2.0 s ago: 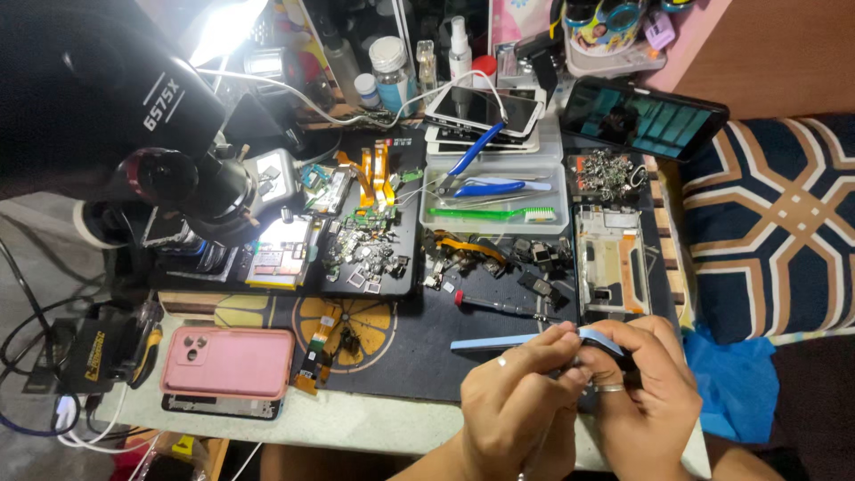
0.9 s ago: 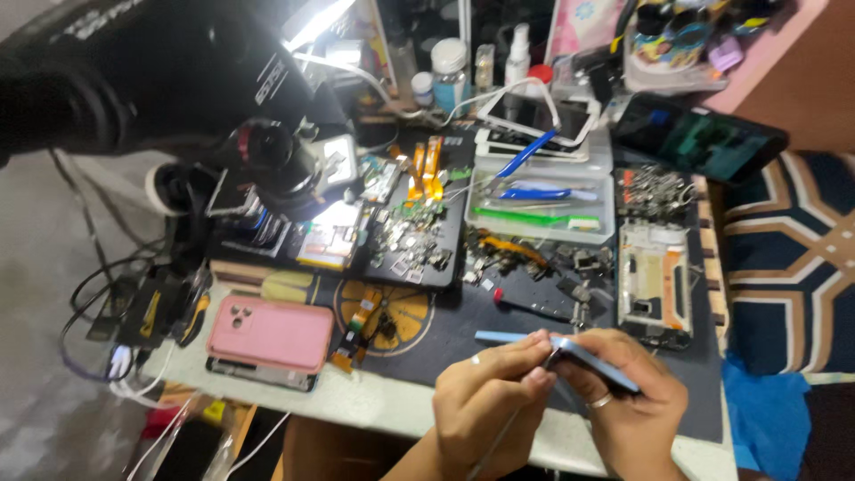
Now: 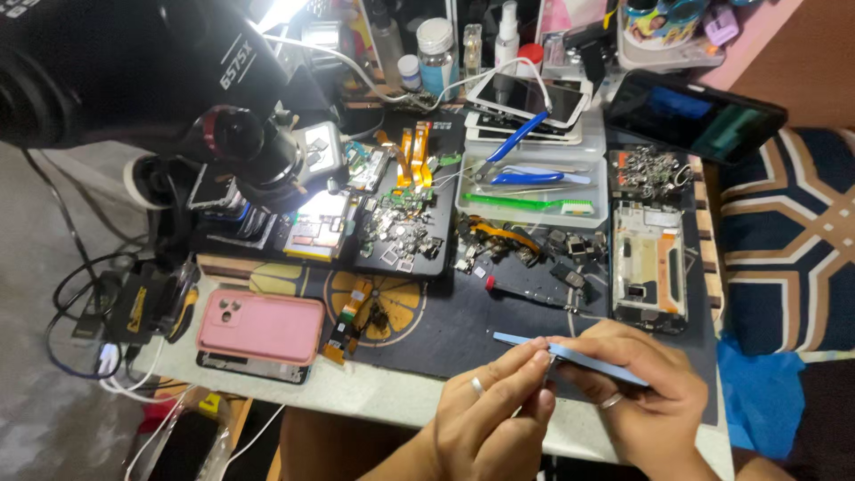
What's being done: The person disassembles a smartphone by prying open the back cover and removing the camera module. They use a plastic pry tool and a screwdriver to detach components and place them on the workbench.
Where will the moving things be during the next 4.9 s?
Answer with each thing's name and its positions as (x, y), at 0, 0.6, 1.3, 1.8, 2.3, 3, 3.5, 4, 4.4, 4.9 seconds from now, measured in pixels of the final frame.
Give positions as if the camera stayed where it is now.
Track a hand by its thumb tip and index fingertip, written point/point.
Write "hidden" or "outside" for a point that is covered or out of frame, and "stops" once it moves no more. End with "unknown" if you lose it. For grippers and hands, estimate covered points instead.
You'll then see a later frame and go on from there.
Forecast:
light blue smartphone: (574, 358) (623, 367) (639, 364) (628, 369) (628, 352) (660, 351) (626, 364) (573, 359) (542, 365) (532, 363)
thin metal pry tool: hidden hidden (558, 459) (511, 445) (517, 420) (569, 381) (536, 406) (492, 458) (476, 449) (448, 440)
left hand: (543, 383)/(519, 415) (587, 381)/(551, 402) (599, 368)/(585, 381) (597, 362)/(576, 376) (601, 375)/(583, 367) (650, 364)/(613, 358) (596, 388)/(576, 374) (533, 414)/(542, 406) (520, 393)/(490, 412) (508, 399)/(484, 404)
right hand: (562, 371)/(568, 347) (611, 382)/(613, 354) (611, 363)/(624, 354) (599, 368)/(613, 358) (615, 371)/(612, 346) (658, 343)/(656, 344) (655, 353)/(657, 355) (589, 349)/(589, 350) (550, 350)/(551, 351) (543, 354)/(546, 357)

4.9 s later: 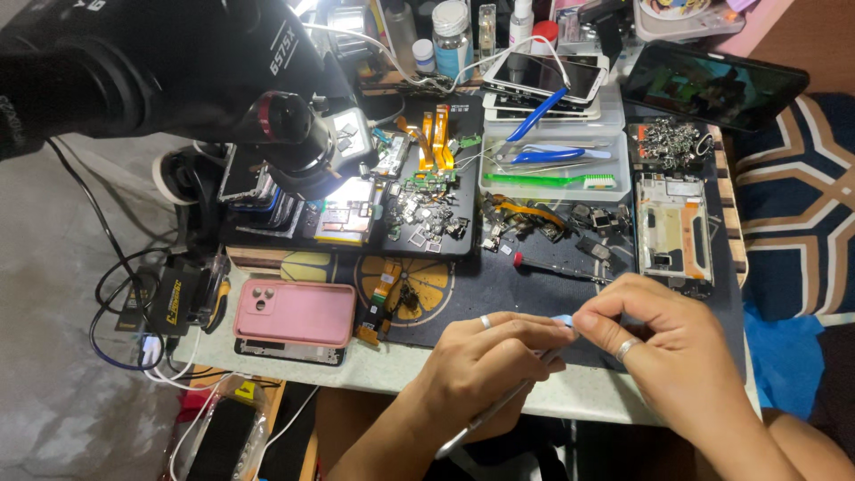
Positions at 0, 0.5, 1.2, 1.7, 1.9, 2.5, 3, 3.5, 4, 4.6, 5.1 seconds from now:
light blue smartphone: (574, 329) (558, 335) (566, 329) (596, 353) (594, 356) (606, 361) (614, 368) (571, 295) (566, 290) (566, 299) (563, 299)
thin metal pry tool: (497, 405) (474, 391) (515, 444) (489, 445) (477, 452) hidden hidden (496, 351) (502, 340) (511, 351) (494, 321)
left hand: (555, 363)/(533, 369) (535, 367)/(520, 365) (557, 369)/(519, 391) (544, 377)/(509, 396) (543, 380)/(517, 398) (583, 397)/(562, 406) (602, 415)/(565, 423) (548, 311)/(515, 318) (542, 289)/(539, 287) (541, 301)/(537, 294) (545, 285)/(532, 287)
right hand: (582, 320)/(584, 323) (568, 331)/(575, 333) (577, 316)/(577, 320) (567, 366)/(566, 335) (562, 366)/(559, 339) (568, 373)/(572, 347) (568, 383)/(578, 362) (582, 331)/(572, 281) (543, 322)/(570, 260) (537, 332)/(573, 279) (536, 330)/(563, 267)

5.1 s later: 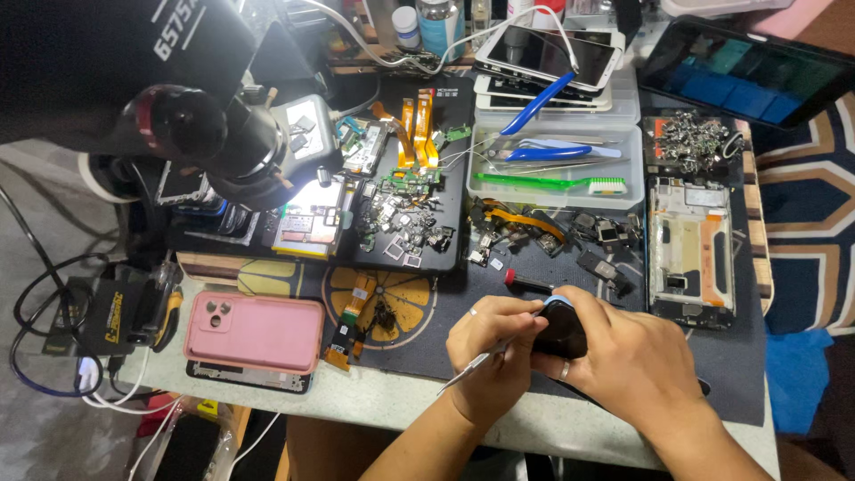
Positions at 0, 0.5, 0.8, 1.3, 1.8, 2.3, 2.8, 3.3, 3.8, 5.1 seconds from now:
light blue smartphone: (562, 330) (561, 329) (584, 344) (562, 346) (546, 350) (544, 355) (563, 365) (567, 369) (606, 364) (570, 366)
thin metal pry tool: (481, 359) (474, 350) (484, 346) (468, 406) (447, 394) (408, 378) (520, 407) (520, 373) hidden (483, 437)
left hand: (542, 317)/(527, 321) (537, 316)/(519, 317) (543, 320)/(528, 319) (516, 349)/(509, 351) (500, 353)/(489, 354) (470, 353)/(460, 350) (503, 373)/(508, 362) (489, 361)/(487, 357) (585, 303)/(584, 295) (524, 415)/(515, 399)
right hand: (529, 359)/(564, 287) (529, 369)/(557, 272) (583, 361)/(586, 302) (577, 372)/(551, 314) (541, 345)/(550, 337) (547, 349)/(551, 341) (562, 369)/(574, 360) (567, 374)/(574, 371) (574, 390)/(580, 381) (568, 353)/(575, 352)

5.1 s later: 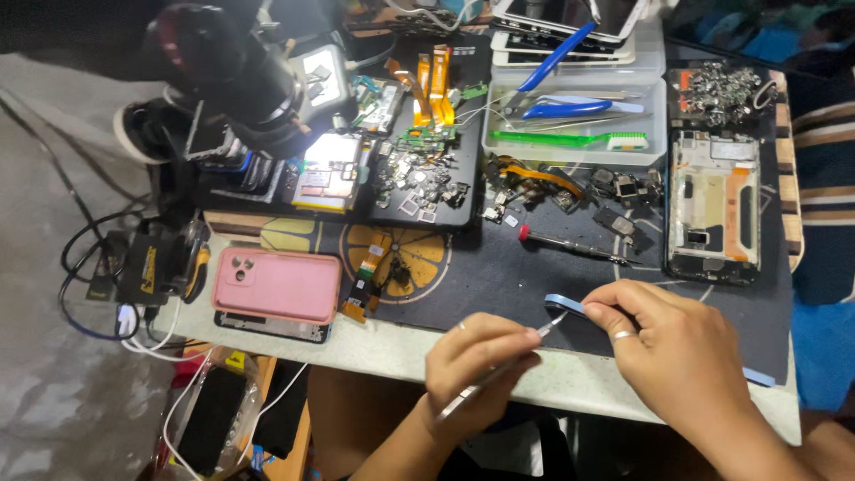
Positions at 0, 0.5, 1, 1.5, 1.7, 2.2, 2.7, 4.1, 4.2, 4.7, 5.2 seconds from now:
light blue smartphone: (588, 317) (592, 319) (590, 318) (581, 322) (559, 322) (578, 321) (576, 319) (573, 320) (570, 320) (574, 323) (573, 328)
thin metal pry tool: (497, 373) (511, 378) (525, 390) (518, 388) (503, 386) (508, 383) (536, 397) (562, 421) (561, 419) (550, 416) (555, 428)
left hand: (538, 356)/(530, 336) (552, 355)/(540, 341) (560, 355)/(552, 344) (560, 358)/(547, 350) (539, 344)/(526, 344) (538, 332)/(523, 341) (564, 347)/(545, 365) (583, 364)/(567, 382) (580, 361)/(566, 382) (580, 362)/(564, 380) (588, 376)/(571, 388)
right hand: (586, 304)/(594, 304) (586, 307)/(593, 307) (588, 311)/(594, 309) (577, 317)/(582, 310) (554, 322)/(555, 306) (591, 342)/(577, 308) (587, 337)/(575, 302) (587, 335)/(575, 302) (588, 335)/(577, 303) (597, 331)/(579, 306) (593, 335)/(577, 311)

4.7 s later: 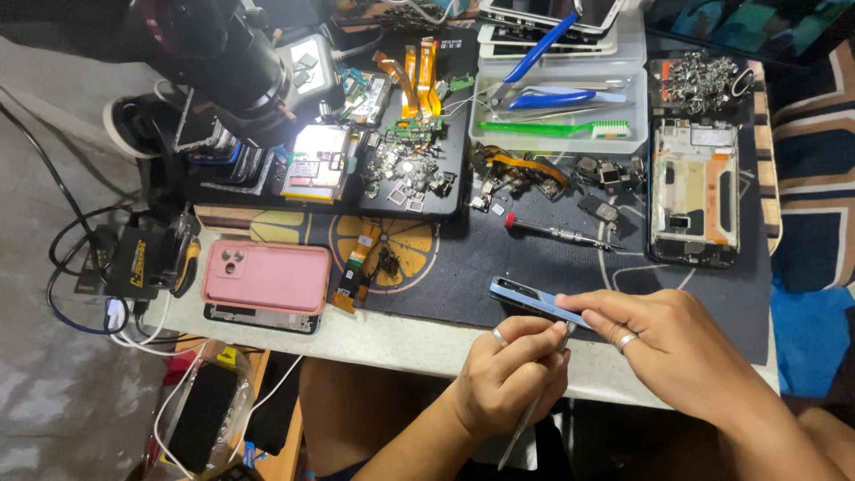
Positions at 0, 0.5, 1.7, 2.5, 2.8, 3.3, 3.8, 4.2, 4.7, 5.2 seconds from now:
light blue smartphone: (558, 311) (557, 316) (553, 309) (551, 304) (551, 305) (555, 309) (557, 305) (544, 301) (530, 300) (531, 297)
thin metal pry tool: (534, 401) (540, 413) (532, 398) (512, 394) (524, 395) (546, 400) (539, 391) (534, 387) (531, 396) (523, 387)
left hand: (563, 347)/(547, 364) (571, 361)/(555, 373) (558, 346)/(551, 350) (543, 348)/(535, 350) (556, 347)/(548, 349) (575, 350)/(560, 360) (579, 347)/(566, 346) (561, 336)/(544, 353) (563, 346)/(550, 353) (563, 340)/(548, 345)
right hand: (580, 318)/(563, 295) (576, 321)/(560, 300) (577, 330)/(566, 299) (582, 316)/(571, 296) (580, 316)/(570, 297) (582, 317)/(569, 301) (588, 317)/(570, 297) (597, 345)/(555, 292) (587, 338)/(543, 293) (574, 336)/(546, 287)

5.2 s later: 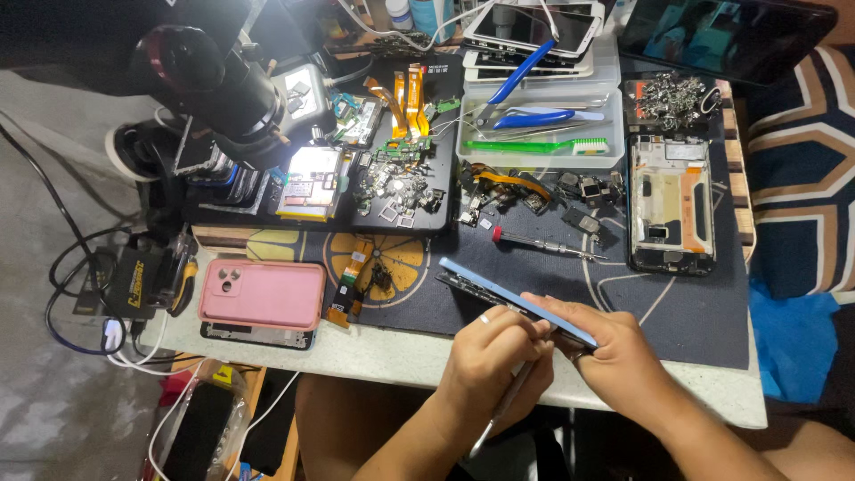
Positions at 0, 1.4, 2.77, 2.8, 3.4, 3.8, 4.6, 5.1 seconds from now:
light blue smartphone: (518, 306) (513, 311) (509, 313) (509, 314) (516, 316) (511, 320) (514, 322) (520, 324)
thin metal pry tool: (510, 393) (553, 434) (546, 426) (544, 426) (415, 369) (413, 367) (410, 373) (415, 388)
left hand: (548, 346)/(533, 350) (580, 368)/(567, 383) (581, 378)/(574, 380) (580, 378)/(574, 381) (449, 312)/(425, 282) (440, 307)/(424, 290) (435, 308)/(422, 294) (443, 324)/(428, 311)
right hand: (561, 343)/(532, 296) (558, 344)/(529, 303) (559, 356)/(523, 305) (562, 358)/(523, 305) (550, 354)/(524, 303) (542, 358)/(523, 306) (546, 349)/(527, 309) (580, 310)/(553, 297)

